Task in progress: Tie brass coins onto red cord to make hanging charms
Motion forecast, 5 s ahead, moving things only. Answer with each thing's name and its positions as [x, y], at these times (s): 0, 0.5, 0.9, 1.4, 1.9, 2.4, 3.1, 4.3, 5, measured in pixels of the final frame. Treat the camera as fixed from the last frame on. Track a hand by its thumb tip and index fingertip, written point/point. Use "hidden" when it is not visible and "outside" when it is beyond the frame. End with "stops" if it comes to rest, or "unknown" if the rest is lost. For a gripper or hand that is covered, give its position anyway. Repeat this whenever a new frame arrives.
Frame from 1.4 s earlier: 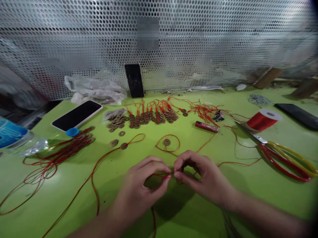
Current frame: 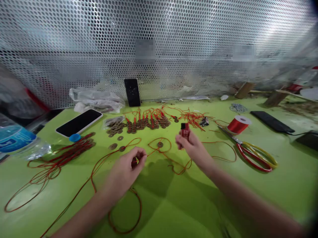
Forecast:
red lighter: [185, 132] [194, 127] [180, 149] [177, 158] [169, 162] stops
long red cord: [151, 154] [152, 157] [150, 167] [146, 156] stops
left hand: [147, 157]/[146, 160] [147, 158]/[148, 162] [141, 171]/[145, 174] [139, 160]/[138, 162] stops
right hand: [178, 134]/[179, 137] [187, 133]/[192, 131] [176, 157]/[178, 151] [177, 141]/[174, 163] [165, 152]/[169, 168] stops

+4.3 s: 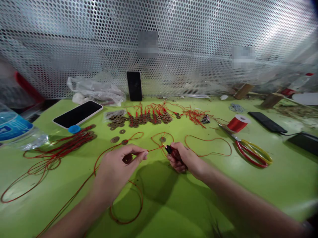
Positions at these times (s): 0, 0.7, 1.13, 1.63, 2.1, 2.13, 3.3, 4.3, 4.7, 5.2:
red lighter: [174, 154] [174, 154] [174, 154] [175, 154] [175, 154] [175, 154] [197, 135] [200, 134] stops
long red cord: [153, 150] [153, 150] [153, 150] [153, 150] [153, 150] [153, 149] hidden [162, 167] stops
right hand: [168, 146]/[172, 160] [168, 146]/[172, 160] [168, 146]/[172, 161] [168, 145]/[172, 160] [168, 145]/[172, 160] [168, 145]/[172, 160] [195, 133]/[195, 133] [172, 165]/[169, 167] stops

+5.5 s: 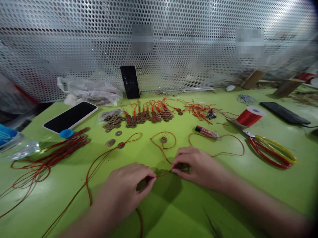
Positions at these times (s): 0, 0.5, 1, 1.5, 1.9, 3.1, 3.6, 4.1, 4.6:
long red cord: [163, 174] [164, 174] [168, 174] [168, 174] [169, 174] [170, 171] [170, 172] [168, 173] [168, 178]
left hand: [152, 179]/[155, 182] [152, 179]/[156, 176] [160, 179]/[163, 182] [160, 178]/[162, 182] [160, 180]/[164, 181] [162, 180]/[167, 174] [163, 179]/[167, 176] [164, 176]/[166, 175] [165, 178]/[166, 180]
right hand: [175, 171]/[172, 171] [175, 170]/[172, 171] [176, 170]/[172, 172] [177, 172]/[173, 173] [177, 171]/[174, 174] [178, 173]/[176, 175] [176, 173]/[176, 174] [176, 173]/[173, 175] [174, 180]/[172, 179]

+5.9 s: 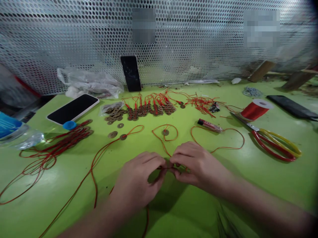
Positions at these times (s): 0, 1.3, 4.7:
long red cord: [168, 168] [159, 166] hidden
left hand: [163, 168]/[167, 172] [155, 165]/[157, 167] unknown
right hand: [173, 168]/[171, 169] [164, 176]/[160, 179] [239, 77]/[236, 79]

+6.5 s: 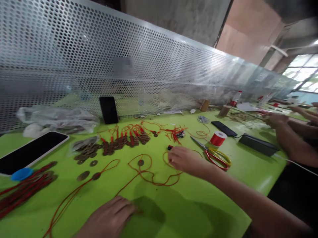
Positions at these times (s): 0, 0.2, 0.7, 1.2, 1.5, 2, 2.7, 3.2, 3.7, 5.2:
red lighter: [171, 149] [171, 149] [171, 149] [174, 151] [176, 146] [157, 174] [148, 182] stops
long red cord: [127, 185] [137, 201] [135, 197] [130, 189] [128, 185] [128, 182] [130, 185] stops
left hand: [119, 219]/[138, 216] [124, 208]/[134, 209] [125, 203]/[130, 204] [119, 196]/[121, 197] [119, 192]/[119, 193] [120, 190]/[119, 197] [123, 193]/[122, 201] [125, 194]/[124, 202] stops
right hand: [171, 160]/[171, 161] [153, 185]/[153, 185] [140, 198]/[139, 195] [168, 154]/[172, 149] [175, 149]/[179, 147] [152, 159]/[158, 179] [143, 176]/[152, 185] stops

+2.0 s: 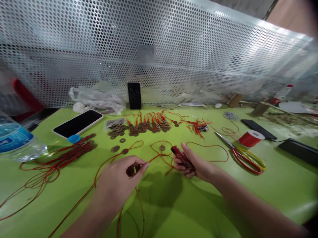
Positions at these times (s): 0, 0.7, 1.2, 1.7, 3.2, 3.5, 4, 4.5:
red lighter: [182, 158] [172, 163] stops
left hand: [147, 164]/[145, 169] [149, 167]/[148, 174] stops
right hand: [177, 143]/[180, 163] [165, 158]/[173, 167] stops

